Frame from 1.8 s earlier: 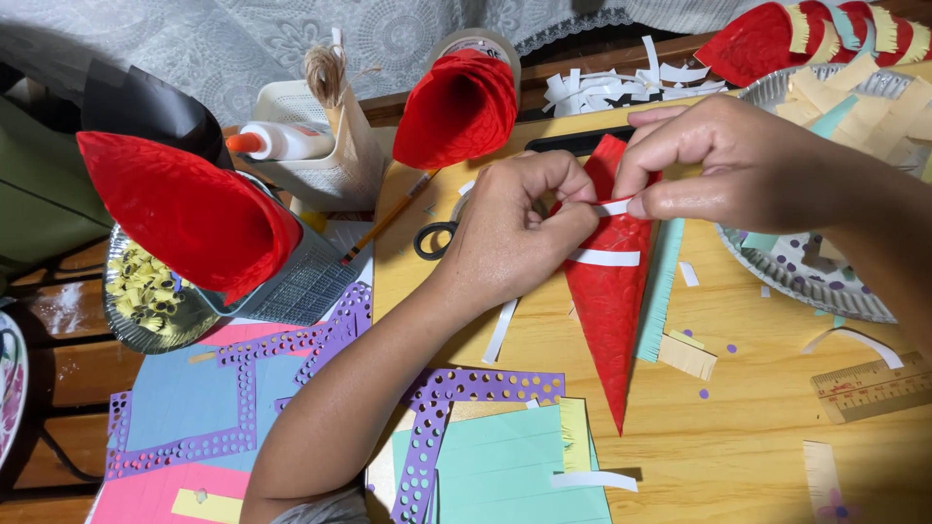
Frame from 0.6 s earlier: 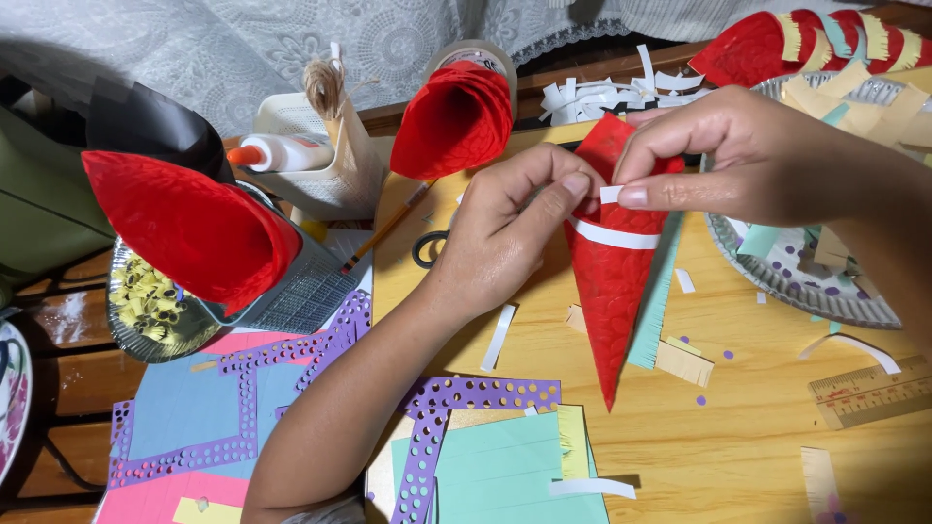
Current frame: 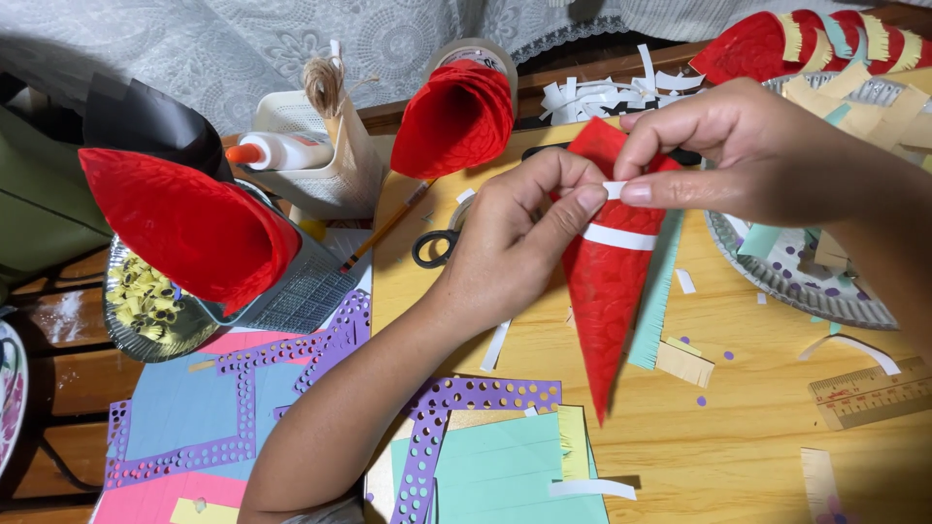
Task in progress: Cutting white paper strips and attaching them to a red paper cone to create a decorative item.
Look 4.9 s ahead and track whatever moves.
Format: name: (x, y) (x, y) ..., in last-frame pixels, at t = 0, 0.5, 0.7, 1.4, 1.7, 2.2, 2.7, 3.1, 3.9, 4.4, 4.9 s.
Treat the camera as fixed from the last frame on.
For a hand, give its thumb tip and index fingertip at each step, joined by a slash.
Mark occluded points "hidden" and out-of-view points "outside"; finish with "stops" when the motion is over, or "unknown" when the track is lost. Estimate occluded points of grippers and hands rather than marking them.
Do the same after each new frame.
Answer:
red paper cone: (607, 269) (610, 261) (611, 255) (590, 282) (588, 288) (590, 291) stops
left hand: (600, 191)/(599, 204) (602, 199)/(601, 204) (603, 196)/(594, 207) (598, 192)/(586, 215) (603, 201)/(588, 223) (606, 209)/(598, 228) (609, 210)/(598, 231) (611, 218)/(598, 236) (615, 224)/(601, 245) stops
right hand: (627, 202)/(621, 195) (624, 195)/(630, 167) (618, 192)/(616, 173) (620, 184)/(630, 179) (622, 200)/(628, 197) (628, 207)/(630, 207) (624, 210)/(635, 213) (618, 213)/(638, 218) (623, 218)/(647, 224) stops

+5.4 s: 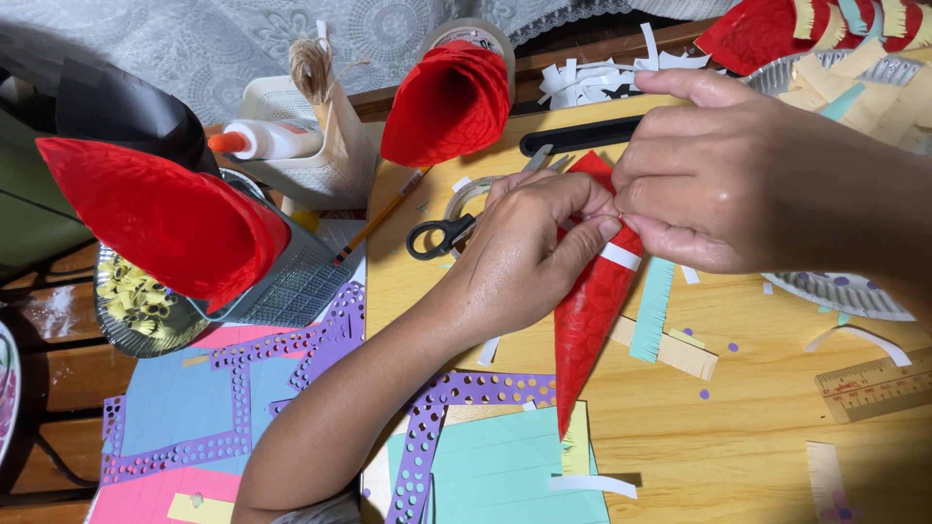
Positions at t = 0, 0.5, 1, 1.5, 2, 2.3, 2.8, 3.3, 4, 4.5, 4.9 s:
red paper cone: (596, 291) (595, 292) (595, 294) (594, 294) (590, 292) (594, 287) (596, 291) (597, 293) (601, 291) (613, 274) (607, 270)
white tape backing strip: hidden hidden hidden hidden hidden hidden hidden hidden hidden (654, 185) (800, 24)
left hand: (616, 222)/(609, 239) (618, 216)/(605, 236) (616, 217)/(601, 238) (614, 215)/(603, 234) (612, 216)/(604, 236) (611, 213)/(601, 231) (613, 213)/(605, 232) (616, 217)/(608, 235) (616, 217)/(608, 238) (605, 205)/(604, 223) (589, 188)/(586, 206)
right hand: (621, 209)/(655, 221) (630, 211)/(643, 218) (627, 207)/(646, 221) (628, 213)/(644, 221) (632, 220)/(625, 220) (629, 217)/(628, 211) (632, 212)/(633, 215) (633, 218)/(634, 219) (628, 200)/(651, 215) (653, 170)/(668, 183) (822, 11)/(815, 26)

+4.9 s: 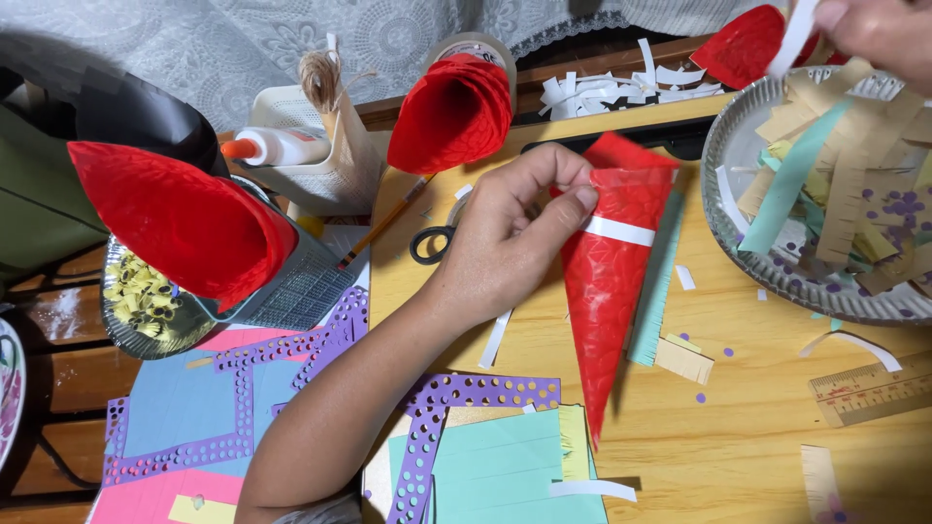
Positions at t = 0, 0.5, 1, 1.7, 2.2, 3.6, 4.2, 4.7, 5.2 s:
red paper cone: (609, 269) (604, 263) (590, 263) (557, 246) (531, 230) (598, 243) (596, 244) (594, 246) (602, 250)
mint green fringed paper strip: (658, 281) (658, 281) (658, 281) (658, 281) (652, 305) (651, 156) (709, 123) (901, 23) (803, 13)
left hand: (592, 190)/(589, 208) (585, 189)/(591, 203) (578, 187)/(586, 200) (521, 152)/(530, 167) (488, 138)/(496, 144) (576, 186)/(578, 198) (572, 177)/(572, 191) (575, 180)/(583, 185) (582, 185)/(591, 189)
right hand: (815, 25)/(808, 40) (729, 143)/(759, 146) (700, 129)/(722, 119) (679, 252)/(647, 232) (661, 312)/(659, 326) (664, 166)/(639, 131) (675, 128)/(679, 123) (846, 108)/(837, 111) (857, 47)/(836, 65)

